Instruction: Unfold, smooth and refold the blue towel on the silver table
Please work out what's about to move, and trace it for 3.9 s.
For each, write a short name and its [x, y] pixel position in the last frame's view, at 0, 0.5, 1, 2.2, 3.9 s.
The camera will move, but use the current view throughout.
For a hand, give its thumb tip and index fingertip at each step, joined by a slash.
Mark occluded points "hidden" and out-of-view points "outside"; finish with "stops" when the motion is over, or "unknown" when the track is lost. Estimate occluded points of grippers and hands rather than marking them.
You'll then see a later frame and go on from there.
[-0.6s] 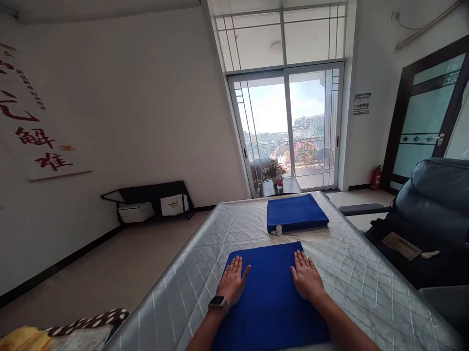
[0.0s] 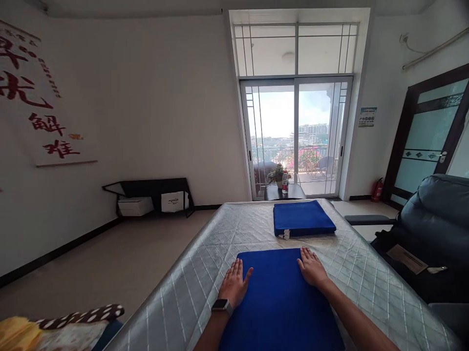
left hand: [250, 269]/[241, 262] [256, 267]/[247, 259] [310, 261]/[304, 251] [254, 258]/[245, 251] unknown
right hand: [299, 261]/[301, 249] [301, 260]/[303, 249] [305, 264]/[302, 250] [301, 262]/[302, 250] [303, 272]/[305, 258]

